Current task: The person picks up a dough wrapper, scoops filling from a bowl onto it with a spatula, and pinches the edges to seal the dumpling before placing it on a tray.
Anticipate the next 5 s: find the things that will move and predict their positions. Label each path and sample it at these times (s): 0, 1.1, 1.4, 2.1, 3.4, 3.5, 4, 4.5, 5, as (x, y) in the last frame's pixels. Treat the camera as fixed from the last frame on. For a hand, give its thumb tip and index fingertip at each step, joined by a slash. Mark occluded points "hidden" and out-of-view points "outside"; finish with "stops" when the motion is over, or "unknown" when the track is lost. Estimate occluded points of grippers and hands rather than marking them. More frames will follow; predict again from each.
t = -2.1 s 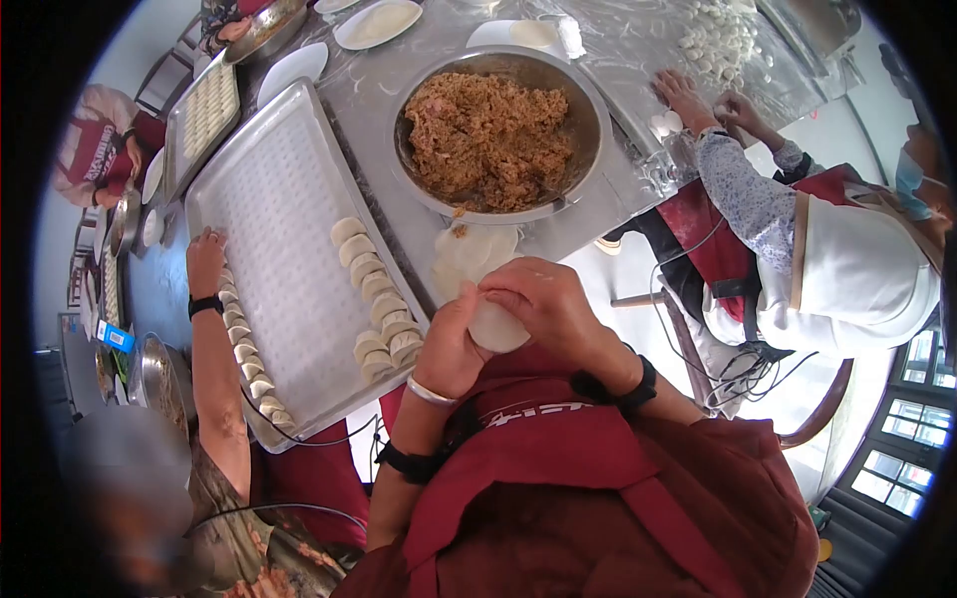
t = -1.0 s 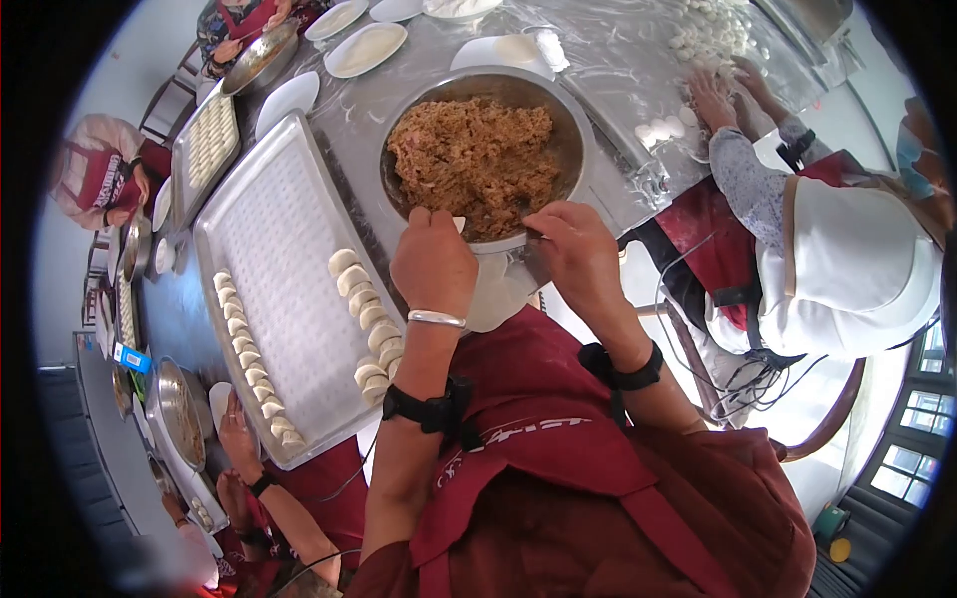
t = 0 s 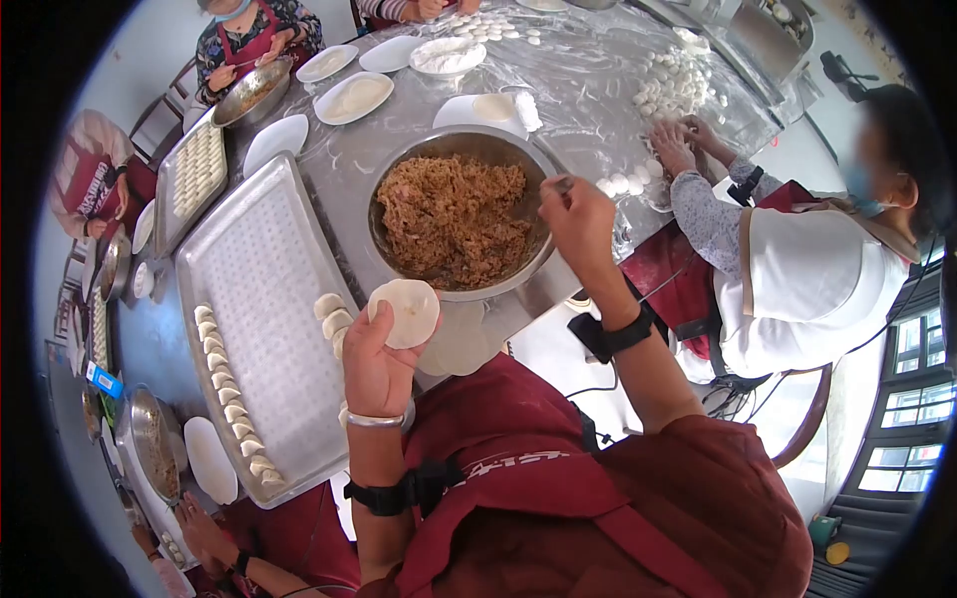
round dough wrapper (dumpling): (404, 312) (408, 302) (422, 263) (427, 285) (417, 288) (416, 285) (402, 286) (407, 300) (409, 335)
flat metal spatula: (556, 194) (519, 210) (488, 231) (477, 275) (498, 223) (487, 236) (432, 306) (490, 290) hidden
left hand: (382, 301)/(404, 287) (373, 292)/(402, 276) (376, 247)/(413, 227) (377, 273)/(421, 255) (375, 276)/(406, 260) (371, 274)/(405, 256) (354, 274)/(392, 258) (355, 294)/(398, 273) (350, 317)/(396, 298)
right hand: (547, 194)/(548, 191) (548, 197)/(546, 195) (527, 226)/(520, 219) (521, 257)/(509, 255) (543, 212)/(531, 210) (537, 222)/(524, 220) (482, 336)/(467, 325) (498, 298)/(489, 277) (447, 345)/(432, 328)

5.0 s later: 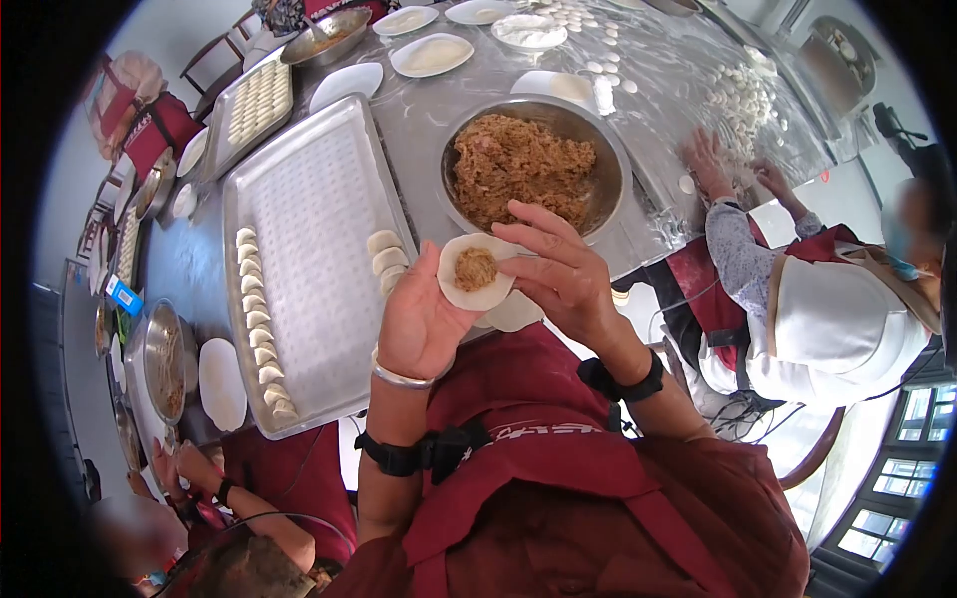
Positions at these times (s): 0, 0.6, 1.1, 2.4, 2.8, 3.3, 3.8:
round dough wrapper (dumpling): (477, 271) (445, 280) (420, 262) (436, 282) (441, 285) (437, 294) (438, 296)
left hand: (421, 243)/(469, 234) (473, 286)/(466, 248) (412, 272)/(401, 237) (429, 290)/(426, 257) (435, 289)/(435, 256) (439, 297)/(450, 258) (443, 298)/(438, 257)
right hand: (511, 287)/(505, 265) (467, 274)/(463, 260) (462, 271)/(463, 244) (448, 290)/(447, 267) (455, 293)/(451, 265) (452, 298)/(447, 284) (455, 290)/(447, 269)

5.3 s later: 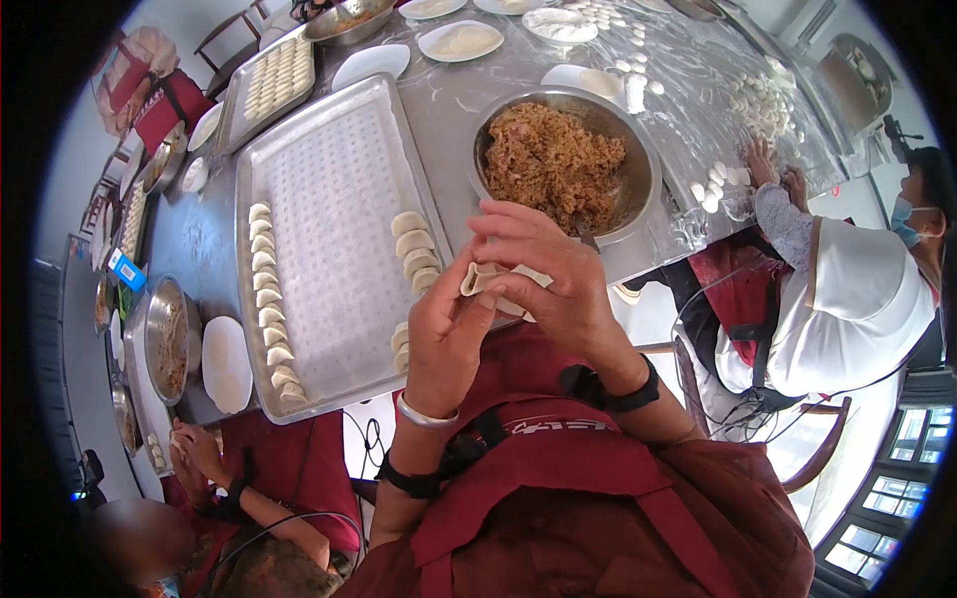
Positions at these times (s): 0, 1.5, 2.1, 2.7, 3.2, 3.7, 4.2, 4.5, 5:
round dough wrapper (dumpling): (480, 278) (481, 282) (467, 290) (465, 283) (462, 284) (466, 288) (467, 303) (469, 322) (456, 283)
left hand: (493, 290)/(481, 239) (491, 296)/(487, 251) (478, 287)/(476, 247) (437, 283)/(454, 235) (433, 284)/(449, 234) (436, 282)/(462, 239) (410, 280)/(467, 258) (418, 280)/(476, 262) (468, 301)/(464, 245)
right hand: (487, 288)/(487, 262) (470, 298)/(465, 279) (469, 294)/(455, 264) (460, 284)/(443, 246) (472, 276)/(467, 242) (474, 279)/(471, 253) (469, 300)/(462, 286) (476, 324)/(468, 306) (465, 284)/(460, 263)

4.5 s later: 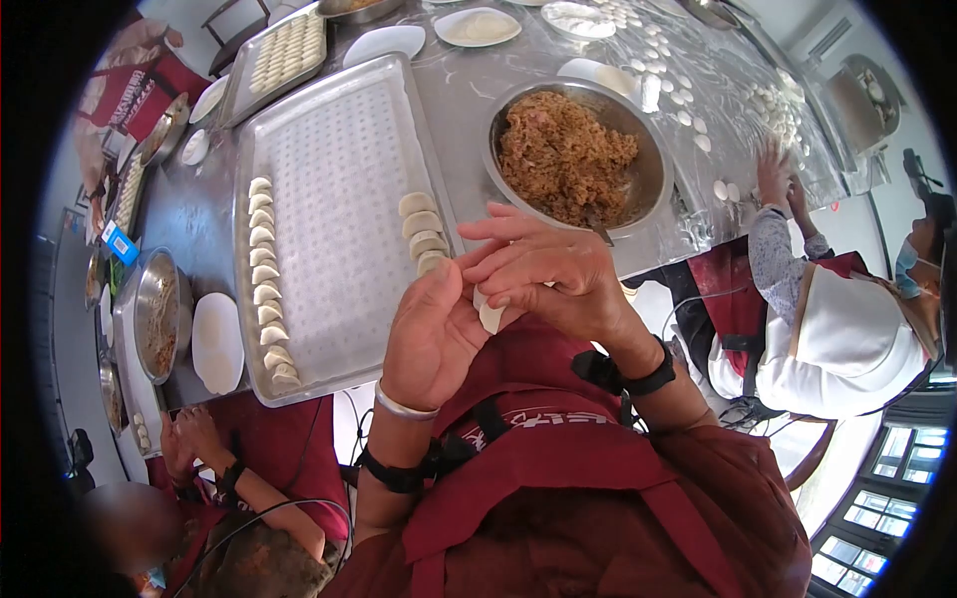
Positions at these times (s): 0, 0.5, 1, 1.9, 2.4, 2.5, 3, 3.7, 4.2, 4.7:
round dough wrapper (dumpling): (489, 306) (479, 265) (488, 273) (506, 309) (492, 289) (489, 285) (480, 276) (469, 270) (384, 274) (395, 287)
left hand: (437, 260)/(498, 245) (491, 284)/(486, 227) (492, 280)/(502, 233) (494, 293)/(511, 282) (493, 302)/(499, 270) (495, 296)/(496, 254) (457, 281)/(482, 243) (445, 270)/(470, 234) (390, 283)/(395, 251) (395, 293)/(400, 274)
right hand: (497, 309)/(489, 290) (489, 267)/(486, 244) (492, 275)/(487, 257) (485, 294)/(479, 280) (479, 312)/(463, 280) (479, 304)/(462, 265) (469, 294)/(457, 253) (464, 300)/(454, 240) (545, 294)/(536, 269) (558, 301)/(549, 284)

